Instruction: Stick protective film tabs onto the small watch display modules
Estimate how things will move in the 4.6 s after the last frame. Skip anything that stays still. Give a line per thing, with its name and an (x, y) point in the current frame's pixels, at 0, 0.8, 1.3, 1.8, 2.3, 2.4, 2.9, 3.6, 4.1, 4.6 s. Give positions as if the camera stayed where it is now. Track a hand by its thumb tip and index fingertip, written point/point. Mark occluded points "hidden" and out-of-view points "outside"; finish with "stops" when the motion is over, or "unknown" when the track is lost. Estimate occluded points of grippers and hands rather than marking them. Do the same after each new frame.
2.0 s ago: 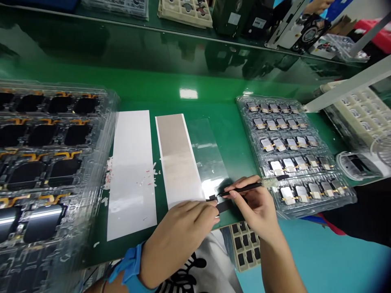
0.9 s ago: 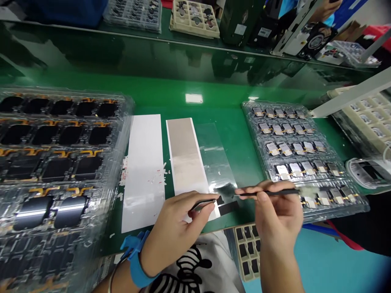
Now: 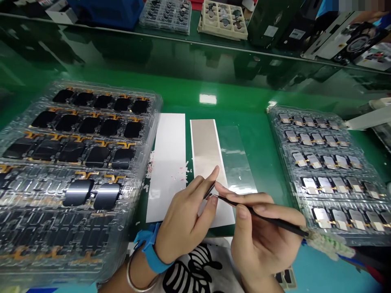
black tweezers with taped grip: (278, 222) (275, 219) (273, 220) (273, 216) (271, 214) (271, 215) (268, 218) (269, 217) (280, 213) (255, 213)
left hand: (214, 196)/(222, 166) (210, 194)/(219, 165) (208, 193)/(218, 165) (210, 192)/(215, 162) (210, 192)/(215, 162) (210, 192)/(215, 162) (207, 191)/(215, 162) (210, 192)/(214, 162) (206, 188)/(217, 177) (211, 195)/(222, 174)
right hand: (239, 206)/(259, 211) (234, 202)/(252, 206) (232, 203)/(251, 206) (234, 199)/(251, 203) (234, 197)/(249, 201) (233, 197)/(249, 201) (229, 200)/(248, 205) (229, 200)/(246, 203) (252, 199)/(258, 199) (221, 195)/(226, 201)

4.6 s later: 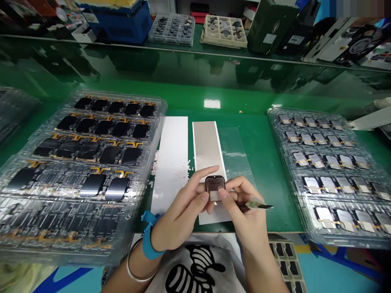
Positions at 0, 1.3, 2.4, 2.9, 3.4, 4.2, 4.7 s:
black tweezers with taped grip: (250, 205) (352, 128) (258, 195) (250, 165) (208, 192) (213, 163) (216, 160)
watch display module: (215, 188) (312, 127) (106, 226) (104, 221) stops
watch display module: (92, 186) (92, 186) (92, 186) (76, 183) (185, 178) (181, 180) (181, 181)
left hand: (209, 188)/(220, 170) (209, 190)/(210, 166) (91, 211)/(94, 215) (98, 183)/(103, 184) (191, 175)/(194, 176) (186, 176)/(191, 179) (189, 177)/(188, 179)
right hand: (219, 189)/(224, 195) (308, 127)/(316, 128) (210, 167)/(213, 159) (218, 154)/(219, 151) (199, 174)/(193, 170) (196, 161)/(194, 164) (189, 172)/(194, 181)

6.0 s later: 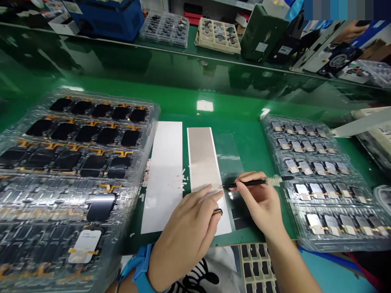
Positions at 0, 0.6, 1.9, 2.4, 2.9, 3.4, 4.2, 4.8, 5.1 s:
black tweezers with taped grip: (257, 182) (260, 181) (259, 188) (259, 191) (252, 195) (263, 207) (270, 233) (248, 259) (255, 211)
watch display module: (217, 212) (218, 213) (209, 197) (209, 197) (211, 207) stops
white backing sheet with beige film tabs: (205, 175) (205, 175) (205, 175) (215, 180) stops
left hand: (215, 213)/(224, 205) (218, 214)/(224, 209) (211, 200)/(216, 197) (210, 200)/(214, 199) (210, 211)/(218, 198) stops
right hand: (238, 181)/(238, 182) (245, 179)/(250, 181) (238, 185)/(241, 188) (239, 189)/(242, 194) (231, 196)/(230, 203) (241, 208)/(243, 208) (238, 223)/(239, 222) (232, 235)/(217, 233) (232, 212)/(232, 210)

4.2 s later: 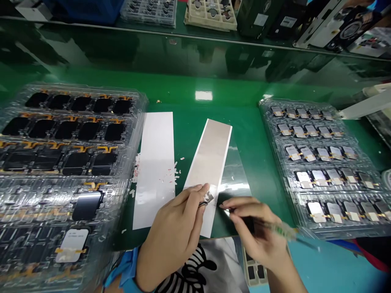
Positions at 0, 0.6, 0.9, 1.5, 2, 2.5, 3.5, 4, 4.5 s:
black tweezers with taped grip: (266, 225) (242, 253) (250, 203) (245, 187) (237, 190) (237, 188) (231, 189) (231, 189) (235, 196)
watch display module: (204, 201) (203, 203) (204, 203) (187, 195) (181, 193) (182, 192) (181, 194) (181, 194) (176, 195)
small beige film tab: hidden hidden (209, 200) (205, 190) (191, 190) (193, 188) (186, 197) (186, 197) hidden
left hand: (203, 207)/(211, 187) (201, 207)/(211, 189) (202, 207)/(211, 188) (190, 187)/(188, 185) (188, 189)/(185, 187) (188, 189)/(185, 188) (179, 188)/(184, 188) (178, 187)/(182, 189) (176, 186)/(174, 190)
right hand: (233, 215)/(233, 215) (226, 228)/(210, 227) (227, 204)/(225, 202) (233, 181)/(234, 183) (220, 185)/(223, 188) (222, 182)/(224, 184) (212, 186)/(216, 188) (211, 186)/(216, 187) (219, 194)/(223, 196)

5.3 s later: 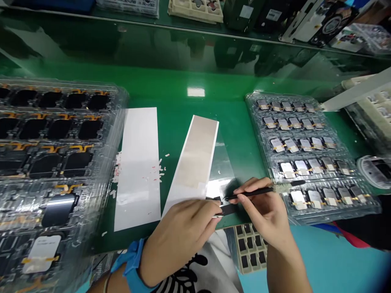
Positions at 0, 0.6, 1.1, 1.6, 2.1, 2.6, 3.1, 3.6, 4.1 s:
black tweezers with taped grip: (264, 190) (263, 192) (267, 189) (263, 225) (241, 228) (237, 220) (239, 216) (237, 210) (238, 214)
watch display module: (217, 214) (222, 219) (215, 212) (189, 199) (179, 191) (177, 190) (179, 187) stops
left hand: (216, 216)/(220, 217) (218, 219)/(220, 220) (215, 213)/(221, 213) (192, 197)/(206, 180) (180, 197)/(189, 167) (176, 199)/(186, 164) (178, 194)/(187, 163) stops
right hand: (240, 195)/(244, 192) (239, 198)/(242, 195) (246, 193)/(252, 192) (224, 211)/(244, 220) (202, 209)/(217, 218) (202, 204)/(214, 211) (203, 201)/(215, 207) (204, 197)/(215, 201) (202, 200)/(215, 204)

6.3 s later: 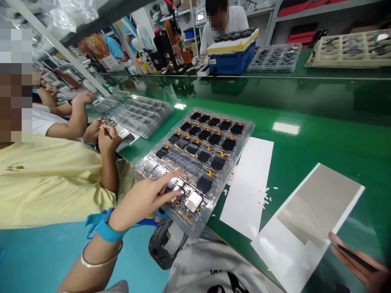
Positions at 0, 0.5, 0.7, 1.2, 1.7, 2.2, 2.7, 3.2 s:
black tweezers with taped grip: hidden hidden hidden (312, 239) (297, 237) (302, 191) (325, 205) (324, 211)
watch display module: (162, 151) (160, 149) (220, 186) (271, 206) (268, 206) (271, 211) (269, 209) (269, 207)
left hand: (178, 184)/(179, 173) (166, 146)/(165, 151) (209, 185)/(216, 186) (284, 204)/(286, 211) (279, 207)/(283, 209) (280, 211)/(284, 219) (275, 206)/(272, 208) (274, 207)/(271, 207)

